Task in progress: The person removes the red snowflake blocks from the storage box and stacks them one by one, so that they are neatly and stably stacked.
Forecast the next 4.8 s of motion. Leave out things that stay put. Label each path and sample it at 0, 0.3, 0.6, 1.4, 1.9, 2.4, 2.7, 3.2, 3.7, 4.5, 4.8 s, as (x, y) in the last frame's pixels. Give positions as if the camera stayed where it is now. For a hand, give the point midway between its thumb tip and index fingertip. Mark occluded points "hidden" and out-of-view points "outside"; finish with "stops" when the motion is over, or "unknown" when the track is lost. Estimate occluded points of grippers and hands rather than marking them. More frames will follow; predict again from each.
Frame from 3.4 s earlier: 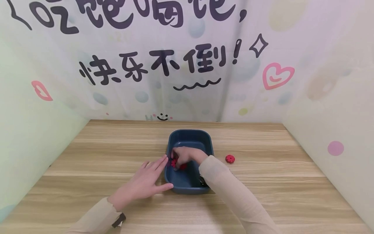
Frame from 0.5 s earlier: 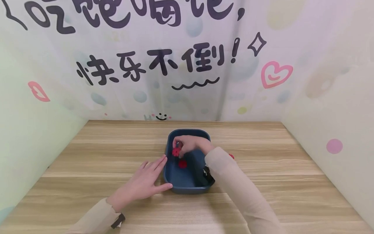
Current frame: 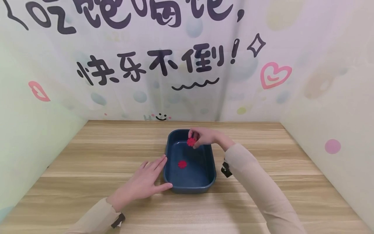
red snowflake block: (192, 142) (199, 142) (209, 144) (230, 152) (232, 156) stops
right hand: (191, 143) (198, 143) (209, 144) (230, 153) (231, 157) (230, 158) stops

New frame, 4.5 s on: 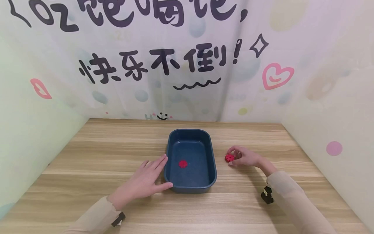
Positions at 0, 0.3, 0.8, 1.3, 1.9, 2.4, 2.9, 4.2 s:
right hand: (228, 159) (228, 159) (230, 152) (216, 137) (182, 142) (182, 154) (180, 162) (178, 161)

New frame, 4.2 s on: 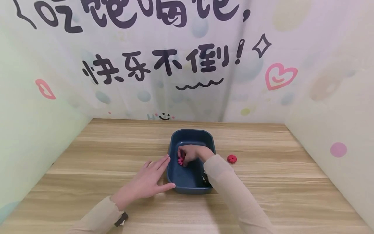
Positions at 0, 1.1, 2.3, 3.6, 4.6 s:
red snowflake block: (181, 161) (182, 145) (212, 143) (234, 157) hidden
right hand: (180, 161) (181, 147) (209, 145) (231, 158) unknown

